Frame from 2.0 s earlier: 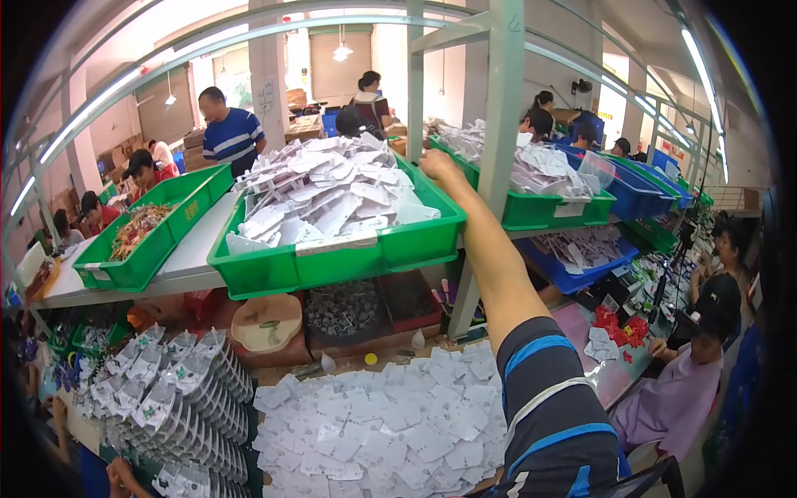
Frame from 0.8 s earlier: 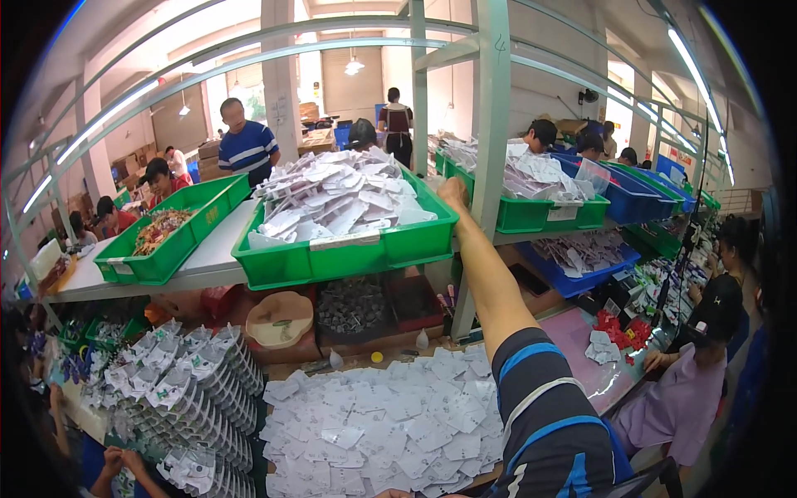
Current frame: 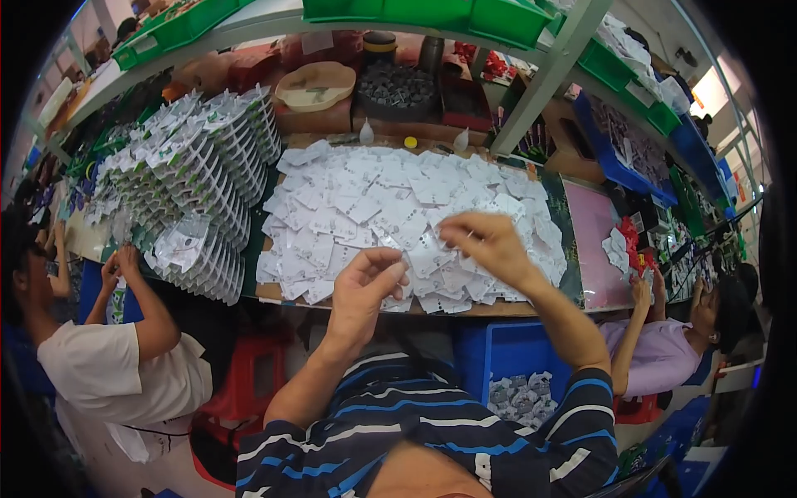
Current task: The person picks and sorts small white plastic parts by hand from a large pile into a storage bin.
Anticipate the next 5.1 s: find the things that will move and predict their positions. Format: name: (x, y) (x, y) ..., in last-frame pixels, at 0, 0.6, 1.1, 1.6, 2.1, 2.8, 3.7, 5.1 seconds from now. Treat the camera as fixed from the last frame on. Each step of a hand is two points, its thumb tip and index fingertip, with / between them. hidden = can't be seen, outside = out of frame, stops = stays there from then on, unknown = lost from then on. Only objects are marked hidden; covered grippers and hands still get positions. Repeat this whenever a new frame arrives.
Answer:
bunch of small metal pins: hidden hidden hidden hidden hidden hidden (322, 96) (363, 204)
left hand: (400, 269)/(399, 256) (379, 279)/(388, 271) (388, 341)/(397, 331) (390, 339)/(399, 329) (403, 348)/(413, 340) (403, 358)/(413, 348) (362, 329)/(375, 321) (349, 192)/(361, 183)
right hand: (448, 236)/(442, 228) (415, 246)/(412, 236) (423, 141)/(423, 140) (420, 147)/(423, 145) (417, 173)/(416, 168) (412, 179)/(409, 169) (323, 104)/(325, 97) (364, 190)/(360, 185)

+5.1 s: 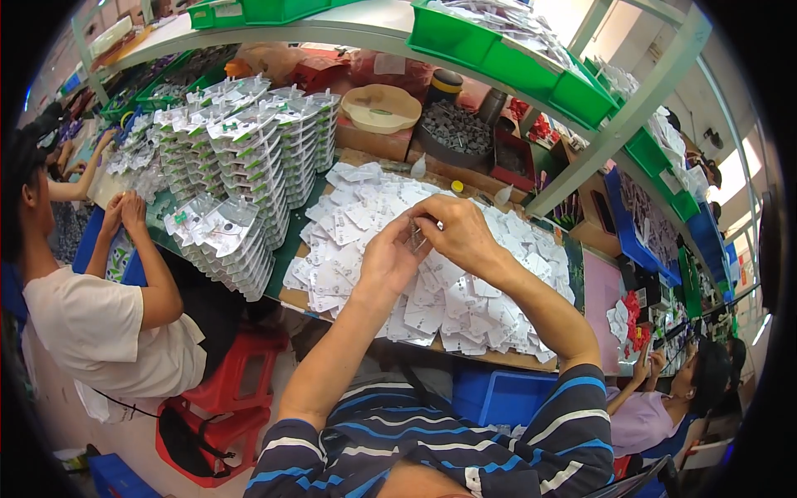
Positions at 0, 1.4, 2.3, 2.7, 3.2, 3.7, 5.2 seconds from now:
bunch of small metal pins: (415, 232) (420, 253) (433, 264) (447, 323) (455, 333) (441, 317) (425, 321)
left hand: (403, 217)/(415, 212) (412, 252)/(420, 258) (427, 262)/(428, 257) (436, 309)/(437, 307) (450, 329)/(448, 324) (438, 321)/(435, 315) (429, 325)/(428, 324)
right hand: (423, 220)/(419, 214) (458, 227)/(455, 223) (447, 258)/(440, 265) (470, 330)/(453, 334) (468, 337)/(461, 327) (455, 320)/(448, 313) (442, 315)/(442, 309)

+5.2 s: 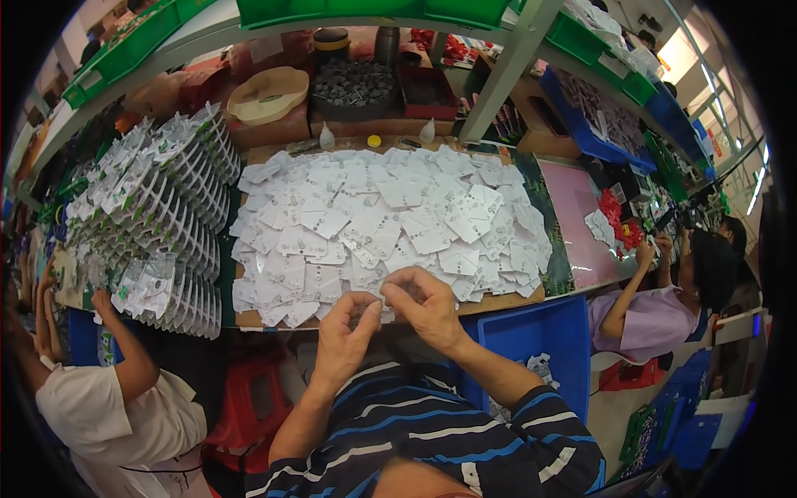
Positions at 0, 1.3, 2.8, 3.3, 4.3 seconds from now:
bunch of small metal pins: (372, 303) (374, 323) (397, 344) (377, 308) (358, 293)
left hand: (378, 306)/(378, 303) (370, 326)/(383, 325) (393, 345)/(404, 343) (368, 306)/(381, 307) (346, 282)/(367, 280)
right hand: (387, 291)/(386, 284) (383, 136)/(382, 132) (413, 178)/(410, 172) (408, 183)/(405, 174) (383, 139)/(386, 134)

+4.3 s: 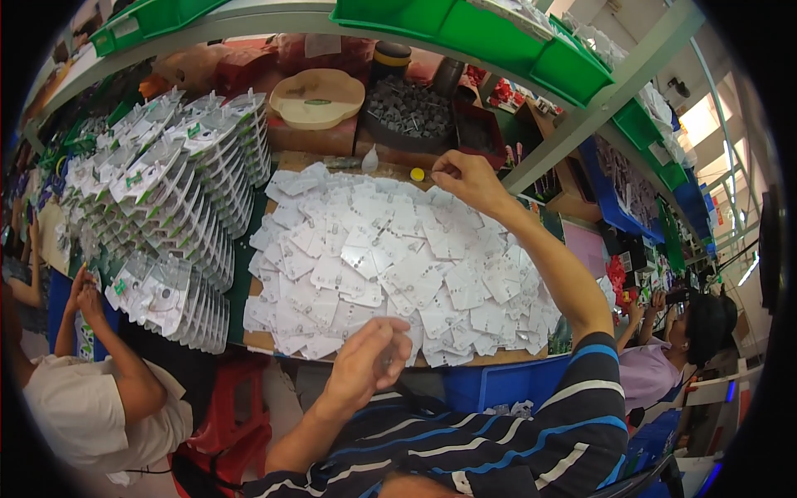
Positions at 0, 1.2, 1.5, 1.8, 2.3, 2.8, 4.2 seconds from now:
bunch of small metal pins: (394, 340) (393, 381) (410, 386) (411, 389) (414, 361) (425, 348) (420, 334)
left hand: (384, 327)/(403, 326) (392, 379)/(407, 373) (409, 386)/(423, 381) (410, 386)/(425, 380) (422, 369)/(426, 346) (437, 353)/(428, 320) (419, 333)/(429, 335)
right hand: (436, 179)/(438, 174) (450, 190)/(451, 184) (484, 275)/(486, 267) (482, 281)/(483, 273) (485, 286)/(485, 276) (441, 347)/(444, 343) (455, 298)/(451, 286)

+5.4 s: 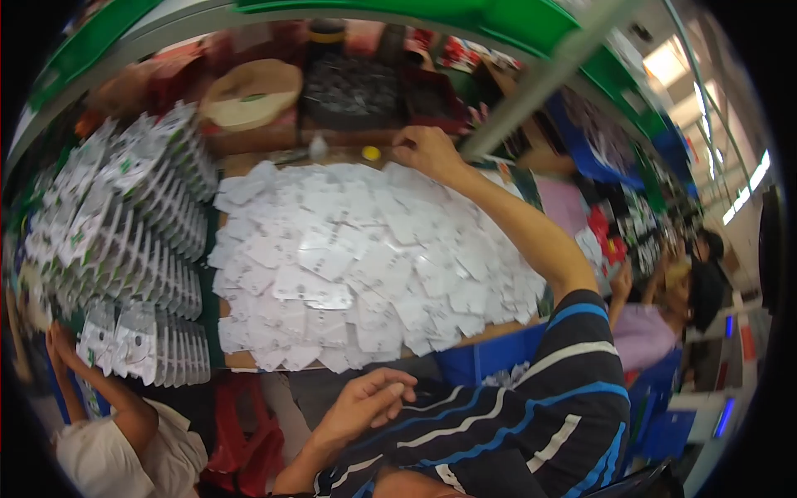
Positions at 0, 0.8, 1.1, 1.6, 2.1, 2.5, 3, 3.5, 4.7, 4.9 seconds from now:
bunch of small metal pins: (400, 388) (424, 388) (425, 371) (421, 349) (431, 350) (413, 369) (403, 383) (402, 390) (438, 402) (437, 404)
left hand: (399, 388)/(412, 381) (427, 387)/(435, 381) (427, 373)/(430, 362) (433, 361)/(425, 341) (434, 352)/(436, 345) (414, 370)/(421, 366) (402, 382)/(406, 383) (401, 390)/(402, 389) (436, 401)/(437, 400) (435, 404)/(437, 401)
right hand: (399, 152)/(400, 143) (481, 246)/(479, 239) (488, 263)/(490, 254) (434, 356)/(444, 348) (456, 323)/(449, 313) (413, 193)/(412, 183) (382, 149)/(381, 146) (382, 147)/(381, 146) (485, 289)/(485, 281) (477, 285)/(476, 277)

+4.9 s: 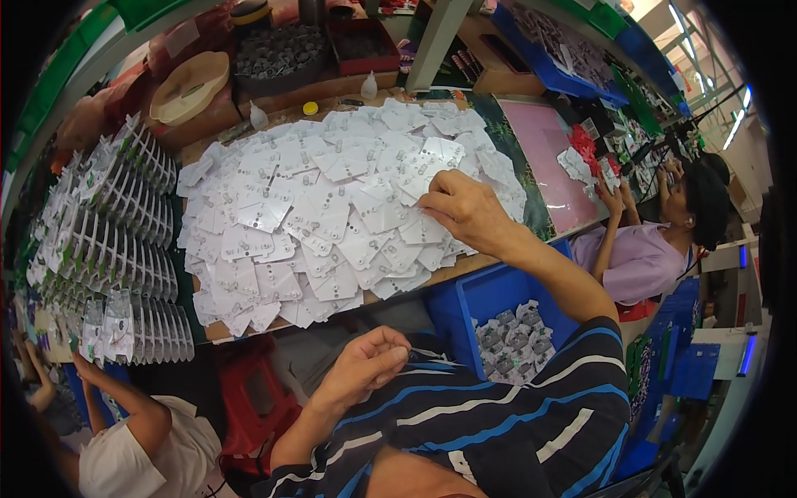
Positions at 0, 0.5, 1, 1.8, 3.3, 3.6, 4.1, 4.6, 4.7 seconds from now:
bunch of small metal pins: (406, 350) (397, 346) (383, 308) (395, 291) (357, 332) (358, 339) (358, 341) (375, 351) (386, 345)
left hand: (402, 350)/(407, 347) (395, 346)/(401, 341) (374, 307)/(382, 317) (386, 291)/(398, 300) (353, 331)/(368, 321) (354, 339)/(367, 328) (353, 341)/(367, 335) (378, 352)/(383, 342) (386, 346)/(394, 340)
right hand: (431, 213)/(428, 203) (429, 211)/(423, 200) (395, 322)/(391, 302) (419, 294)/(415, 279) (322, 105)/(323, 103) (322, 103)/(323, 101) (322, 102)/(325, 98) (456, 124)/(455, 121) (499, 151)/(496, 145)

